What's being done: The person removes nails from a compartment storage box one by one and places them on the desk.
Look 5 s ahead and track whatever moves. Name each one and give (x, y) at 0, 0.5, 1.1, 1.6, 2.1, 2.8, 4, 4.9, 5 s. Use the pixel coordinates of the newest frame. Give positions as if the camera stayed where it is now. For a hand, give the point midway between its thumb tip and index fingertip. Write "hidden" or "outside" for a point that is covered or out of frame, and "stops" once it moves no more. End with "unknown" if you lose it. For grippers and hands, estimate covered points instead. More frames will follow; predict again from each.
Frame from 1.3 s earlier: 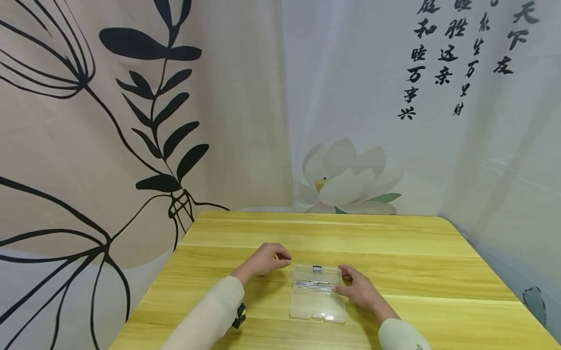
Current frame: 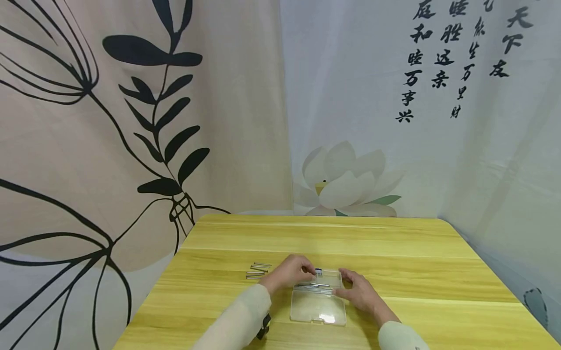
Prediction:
silver metal nail: hidden hidden hidden hidden (321, 286) (323, 287) (321, 286) (311, 275) (310, 275)

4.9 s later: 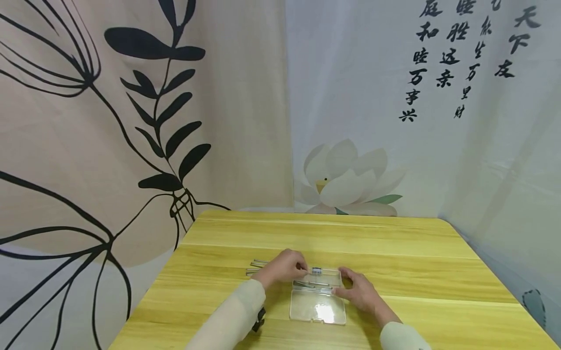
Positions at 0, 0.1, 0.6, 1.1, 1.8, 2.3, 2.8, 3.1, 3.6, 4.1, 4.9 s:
silver metal nail: (311, 273) (310, 273) (303, 266) (290, 262) (268, 263) (260, 267) (258, 273) stops
left hand: (301, 273) (300, 272) (293, 267) (280, 263) (259, 263) (250, 269) (247, 273) (248, 275) (248, 275) (247, 271) (264, 260)

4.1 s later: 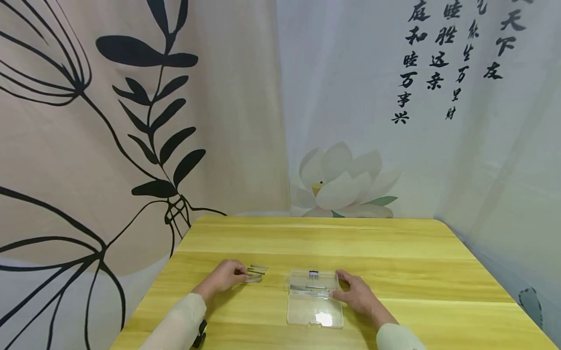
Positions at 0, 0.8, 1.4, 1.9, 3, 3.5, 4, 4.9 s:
left hand: (243, 277) (260, 265) (289, 269) (298, 274) (308, 285) (307, 287) (309, 288) (313, 290)

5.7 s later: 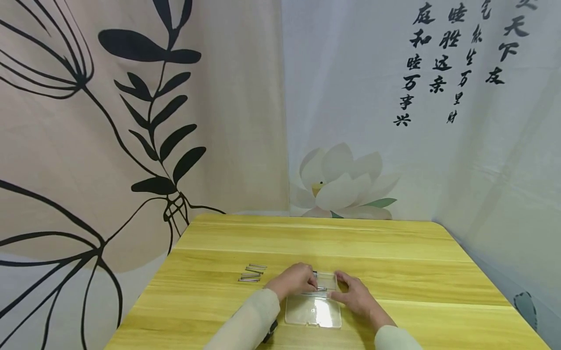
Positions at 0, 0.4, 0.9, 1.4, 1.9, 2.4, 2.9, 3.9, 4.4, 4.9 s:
silver metal nail: hidden (317, 290) (317, 289) (317, 289) (317, 287) (305, 269) (291, 260) (259, 265) (253, 270) (251, 278)
left hand: (311, 290) (310, 291) (307, 291) (305, 290) (304, 288) (294, 270) (281, 262) (249, 263) (242, 269) (241, 277)

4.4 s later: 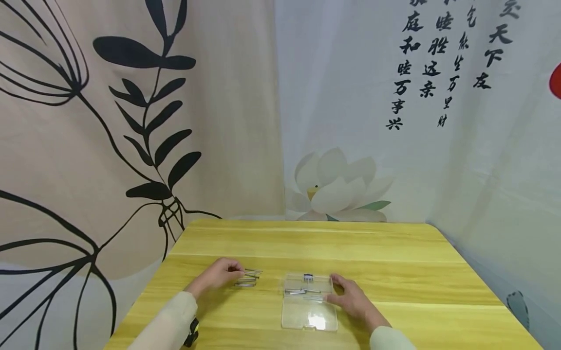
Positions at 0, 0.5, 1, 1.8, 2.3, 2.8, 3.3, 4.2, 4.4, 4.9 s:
silver metal nail: (249, 274) (247, 282) (246, 287) (243, 288) stops
left hand: (238, 274) (237, 281) (236, 285) (235, 286) (244, 278) (264, 276) (282, 281) (293, 287) (294, 288) (296, 290)

